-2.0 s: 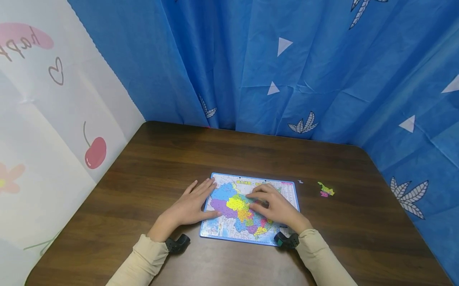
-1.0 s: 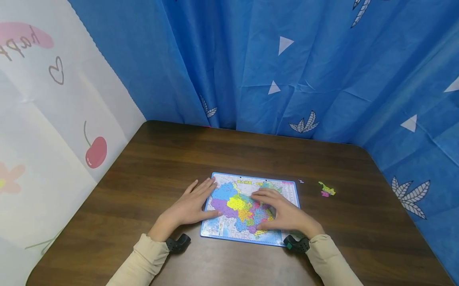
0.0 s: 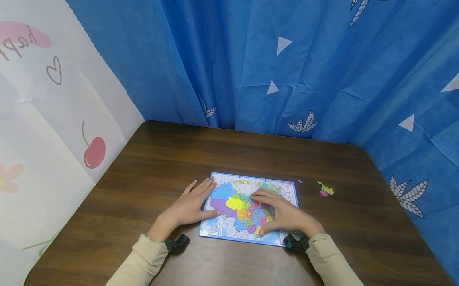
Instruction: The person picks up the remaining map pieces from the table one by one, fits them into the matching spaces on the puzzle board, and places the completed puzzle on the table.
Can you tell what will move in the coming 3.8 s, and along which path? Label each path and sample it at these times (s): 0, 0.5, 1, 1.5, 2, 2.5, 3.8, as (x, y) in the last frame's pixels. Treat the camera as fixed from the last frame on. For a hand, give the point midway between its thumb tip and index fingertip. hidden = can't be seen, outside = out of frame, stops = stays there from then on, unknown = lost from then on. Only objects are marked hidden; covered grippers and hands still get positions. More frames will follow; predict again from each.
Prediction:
right hand: (253, 217) (253, 216) (257, 207) (269, 196) (281, 188) (294, 182) (302, 184)

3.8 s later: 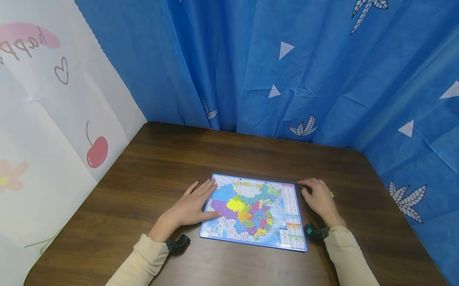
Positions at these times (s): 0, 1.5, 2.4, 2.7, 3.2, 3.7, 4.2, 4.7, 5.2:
small blue puzzle piece: hidden (299, 184) (298, 182) (295, 181) (288, 183) (278, 187) (269, 191) (261, 197) (254, 201)
right hand: (302, 187) (302, 185) (301, 183) (298, 183) (290, 185) (279, 189) (270, 195) (261, 200) (253, 205)

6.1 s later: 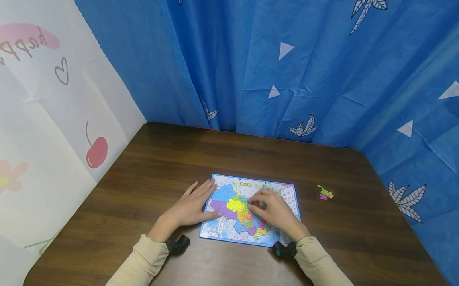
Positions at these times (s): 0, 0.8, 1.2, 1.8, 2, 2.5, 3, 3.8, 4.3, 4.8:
right hand: (248, 209) (247, 210) (247, 210) (247, 211) (247, 212) (248, 212) (262, 203) (293, 192) (311, 191) (324, 191)

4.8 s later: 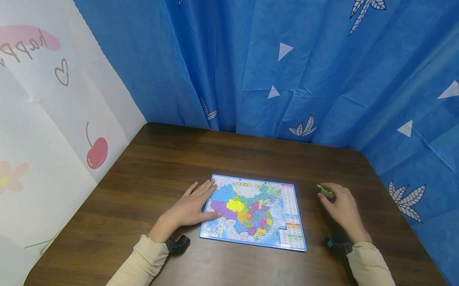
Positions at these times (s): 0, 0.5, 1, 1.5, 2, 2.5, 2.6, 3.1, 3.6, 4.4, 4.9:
lime green puzzle piece: (325, 191) (325, 192) (325, 192) (324, 192) (324, 192) (323, 194) (323, 194) (320, 191) (313, 187) (300, 183) (292, 183)
small yellow puzzle piece: (330, 195) (330, 195) (330, 196) (328, 199) (327, 201) stops
right hand: (323, 192) (328, 195) (329, 197) (327, 200) (328, 197) (327, 197) (327, 197) (324, 195) (318, 191) (303, 187) (294, 187)

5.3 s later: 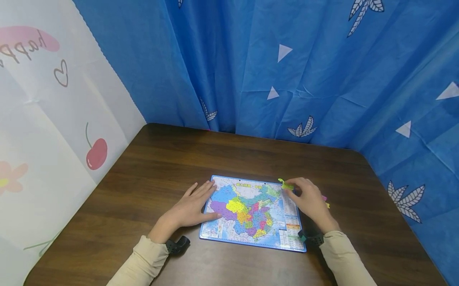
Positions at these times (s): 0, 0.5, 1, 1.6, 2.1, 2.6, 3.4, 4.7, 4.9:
lime green puzzle piece: (285, 186) (279, 188) (275, 189) (273, 190) stops
right hand: (287, 189) (279, 191) (275, 192) (271, 194) (270, 194) (269, 198) (270, 200) (269, 201) (266, 202)

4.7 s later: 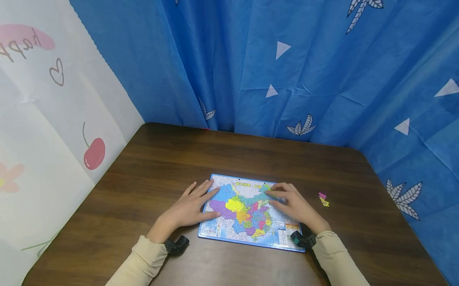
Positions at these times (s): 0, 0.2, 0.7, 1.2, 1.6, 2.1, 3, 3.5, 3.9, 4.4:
right hand: (268, 200) (266, 201) (264, 200) (264, 200) (267, 199) (279, 196) (301, 193) (313, 192) (317, 194) (323, 198)

